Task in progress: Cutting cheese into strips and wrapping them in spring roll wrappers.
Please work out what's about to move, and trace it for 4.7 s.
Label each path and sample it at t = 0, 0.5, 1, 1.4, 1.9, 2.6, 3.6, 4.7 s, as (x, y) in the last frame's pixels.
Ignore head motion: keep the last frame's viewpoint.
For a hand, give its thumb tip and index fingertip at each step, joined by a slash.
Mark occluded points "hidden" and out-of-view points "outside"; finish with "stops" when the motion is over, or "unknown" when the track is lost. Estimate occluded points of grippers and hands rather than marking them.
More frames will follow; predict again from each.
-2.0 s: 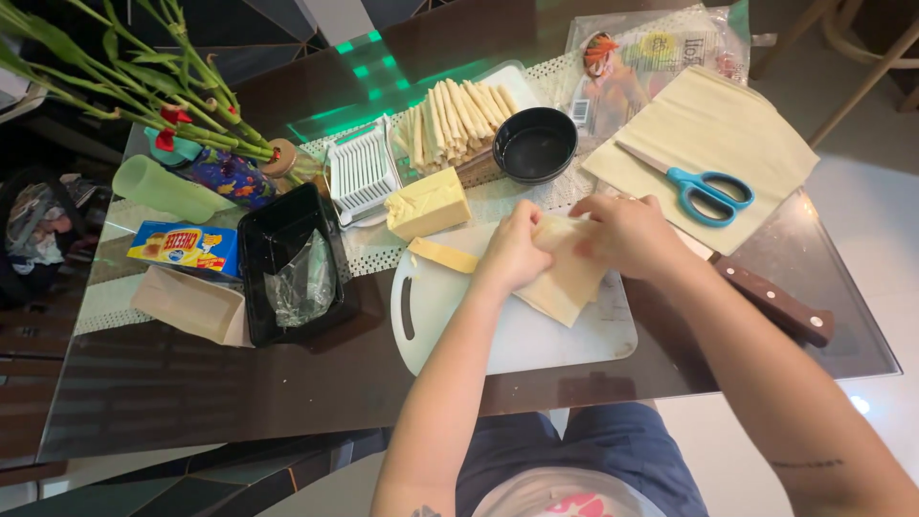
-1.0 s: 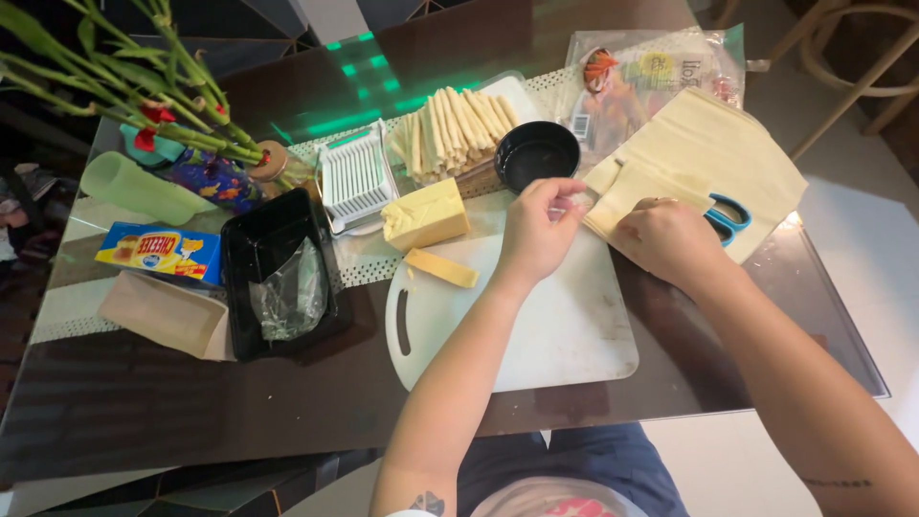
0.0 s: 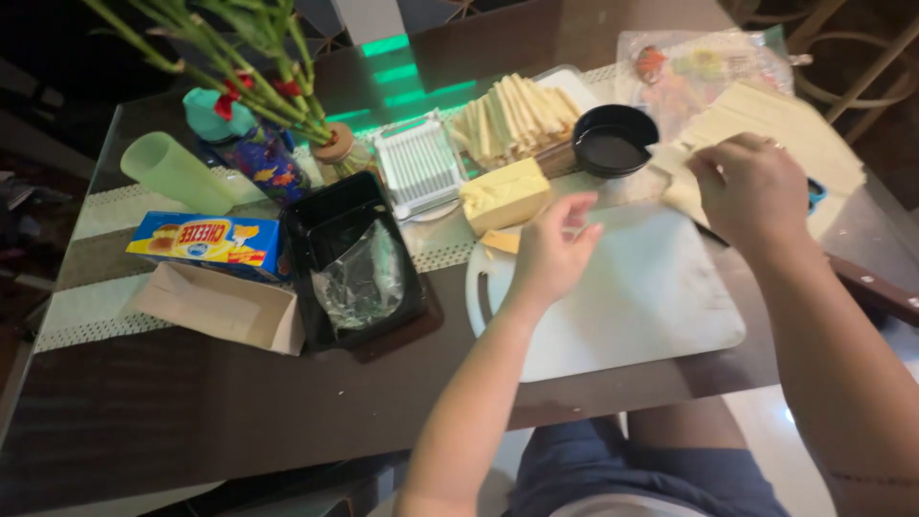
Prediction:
cleaver with wooden handle: (862, 281) (862, 281) (862, 281) (831, 268) (799, 254) outside (688, 226) (623, 276)
small square spring roll wrapper: (684, 175) (603, 212) (609, 238) (657, 289) (673, 253) stops
small square spring roll wrapper: (686, 172) (609, 209) (682, 184) (716, 206) (712, 201) (719, 207) stops
thick slice of yellow cheese: (501, 241) (501, 241) (501, 241) (501, 241) (501, 241) (501, 241) (560, 257) (574, 274)
left hand: (599, 226)/(593, 197) (576, 187)/(583, 180) (569, 199)/(569, 180) (626, 266)/(637, 239) (750, 264)/(748, 210) (759, 175)/(745, 138) (569, 264)/(567, 254) (539, 226)/(536, 215)
right hand: (696, 162)/(702, 166) (627, 175)/(625, 166) (698, 156)/(701, 156) (751, 234)/(737, 230) (810, 297)/(826, 260) (864, 324)/(847, 286) (782, 281)/(760, 243) (708, 333)/(669, 279)

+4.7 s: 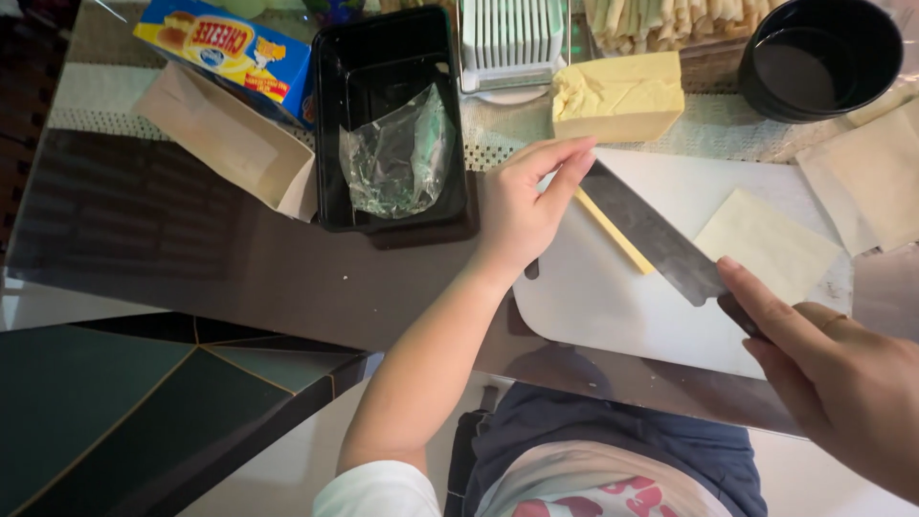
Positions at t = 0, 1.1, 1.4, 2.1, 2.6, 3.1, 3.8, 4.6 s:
cleaver with wooden handle: (675, 256) (662, 251) (661, 251) (658, 250) (656, 249) (658, 246) (663, 233) (756, 182)
thick slice of yellow cheese: (610, 230) (603, 229) (603, 230) (607, 231) (606, 230) (609, 228) (555, 220) (555, 220)
thin strip of yellow cheese: hidden hidden hidden hidden hidden hidden (594, 221) (683, 165)
left hand: (586, 156)/(588, 137) (583, 156)/(583, 141) (582, 156)/(582, 142) (582, 155)/(581, 147) (579, 154)/(579, 149) (586, 155)/(582, 150) (566, 163)/(559, 147) (686, 118)/(675, 123)
right hand: (750, 346)/(733, 267) (736, 340)/(717, 261) (738, 339)/(716, 260) (734, 339)/(713, 262) (736, 336)/(708, 260) (735, 349)/(718, 267) (738, 344)/(738, 258) (814, 303)/(833, 223)

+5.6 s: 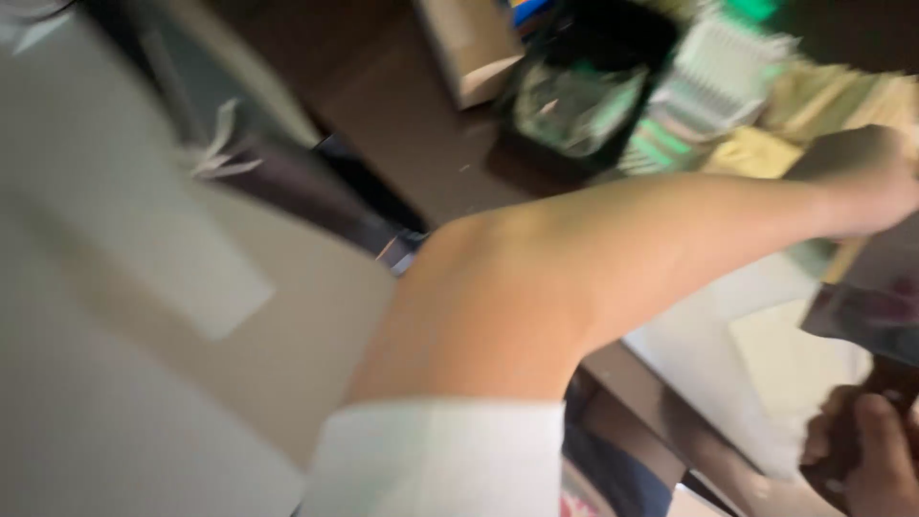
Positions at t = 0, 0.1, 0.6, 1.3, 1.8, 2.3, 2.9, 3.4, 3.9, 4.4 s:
cleaver with wooden handle: (876, 294) (918, 288) outside (873, 331) (882, 335) (857, 335) (863, 338) (853, 341) (911, 388) (912, 407)
thin strip of yellow cheese: (844, 256) (861, 260) (871, 226) (804, 267) (814, 279) (802, 277) (818, 281) (798, 285) (786, 313) (822, 414)
left hand: (905, 182)/(884, 178) outside outside/(892, 183) (823, 255)/(819, 246) (827, 280)/(821, 263) (804, 296)/(804, 269) (820, 303)/(825, 278) (808, 295)/(806, 275) (798, 313)/(800, 309) (814, 413)/(821, 411)
right hand: (866, 407)/(833, 422) (885, 412)/outside (881, 423)/outside (823, 441)/(882, 384) (823, 441)/(892, 388) (811, 444)/(866, 391) (817, 450)/(875, 396) (803, 456)/(866, 401) (902, 496)/outside (896, 490)/(898, 446)

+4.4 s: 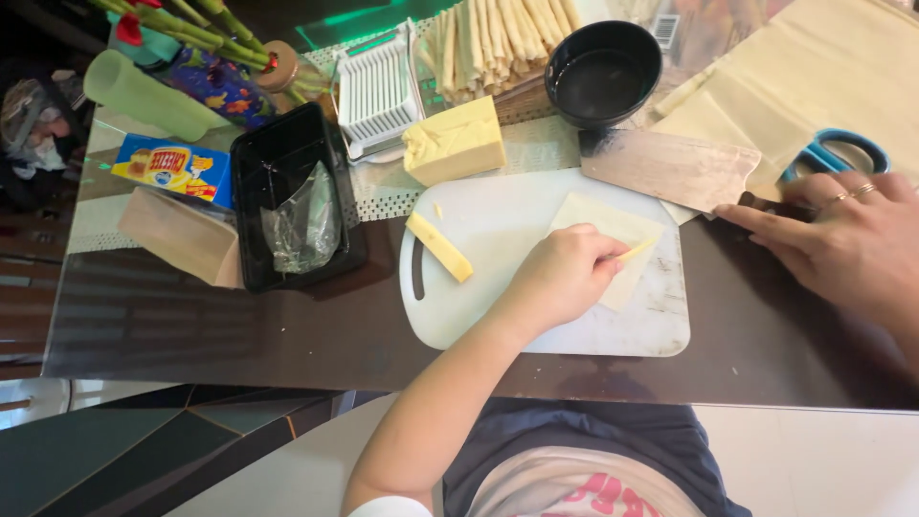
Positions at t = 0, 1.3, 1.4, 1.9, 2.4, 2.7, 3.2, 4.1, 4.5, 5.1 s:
cleaver with wooden handle: (696, 175) (726, 167) stops
small square spring roll wrapper: (610, 247) (610, 247) (610, 247) (594, 238) (599, 233) (597, 227) (595, 225) (563, 206) (551, 210) (614, 190)
thin strip of yellow cheese: (626, 254) (583, 255) (587, 251) (600, 255) (594, 257) hidden hidden hidden hidden hidden
left hand: (618, 261)/(627, 251) (548, 269)/(556, 242) (560, 283)/(562, 251) (602, 307)/(591, 281) (602, 281)/(590, 248) (575, 261)/(580, 231) (569, 249)/(583, 243) (596, 255)/(602, 247) (587, 272)/(602, 240) (600, 245)/(601, 242)
right hand: (759, 240)/(726, 207) (629, 258)/(627, 242) (641, 238)/(630, 226) (630, 295)/(621, 257) (627, 280)/(616, 257) (625, 258)/(625, 240) (637, 262)/(611, 245) (616, 251)/(602, 236) (604, 255)/(586, 233) (644, 245)/(629, 229)

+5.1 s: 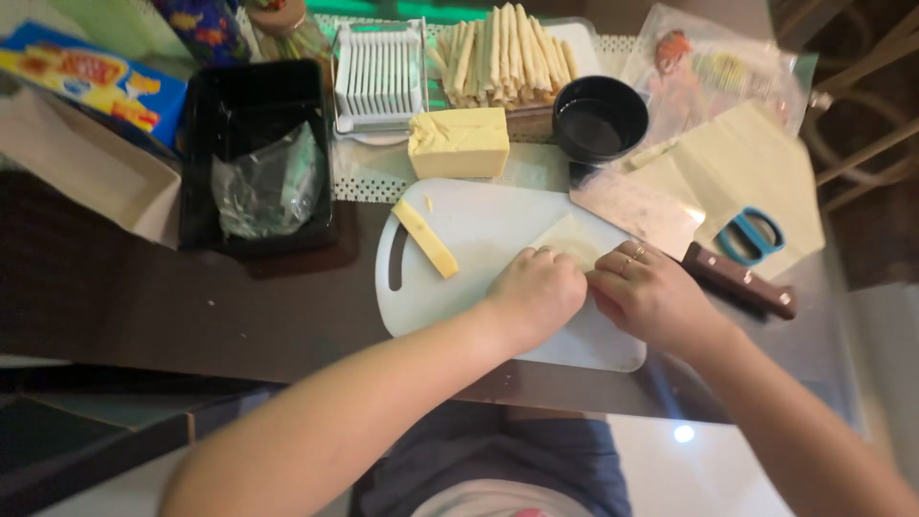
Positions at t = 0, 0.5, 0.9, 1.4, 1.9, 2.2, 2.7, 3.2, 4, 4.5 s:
small square spring roll wrapper: (574, 244) (593, 265) (599, 271) (599, 270) (588, 271) (589, 271) (588, 272) (594, 271) (584, 275) (581, 274)
left hand: (560, 292)/(560, 288) (576, 294)/(582, 293) (574, 295)/(582, 294) (590, 319)/(619, 282) (583, 323)/(625, 288) (587, 322)/(626, 286) (588, 322)/(627, 290) (584, 319)/(618, 288) (529, 275)/(520, 264) (535, 268)/(526, 261)
right hand: (600, 299)/(591, 282) (620, 300)/(606, 288) (622, 305)/(601, 294) (658, 300)/(651, 284) (627, 299)/(640, 297) (628, 289)/(624, 277) (626, 298)/(630, 297) (632, 300)/(626, 291) (629, 326)/(608, 297) (626, 324)/(613, 302)

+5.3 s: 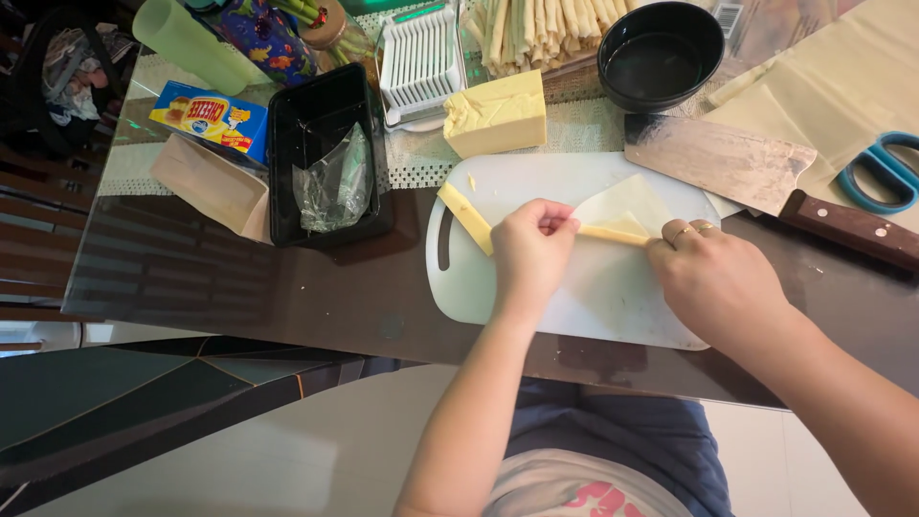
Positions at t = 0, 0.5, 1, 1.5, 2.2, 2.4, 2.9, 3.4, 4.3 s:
small square spring roll wrapper: (617, 221) (625, 224) (611, 228) (586, 243) (580, 241) (580, 237) (579, 231) (577, 225) (569, 227)
left hand: (577, 220)/(571, 214) (578, 246)/(587, 230) (563, 258)/(572, 248) (540, 276)/(544, 271) (535, 258)/(557, 251) (546, 276)/(558, 258) (548, 266)/(559, 241) (541, 252)/(559, 232) (542, 250)/(553, 222)
right hand: (677, 273)/(664, 254) (680, 274)/(657, 247) (670, 266)/(657, 249) (633, 278)/(620, 259) (642, 273)/(593, 252) (641, 287)/(595, 243) (617, 258)/(600, 237) (624, 244)/(587, 235) (600, 234)/(581, 226)

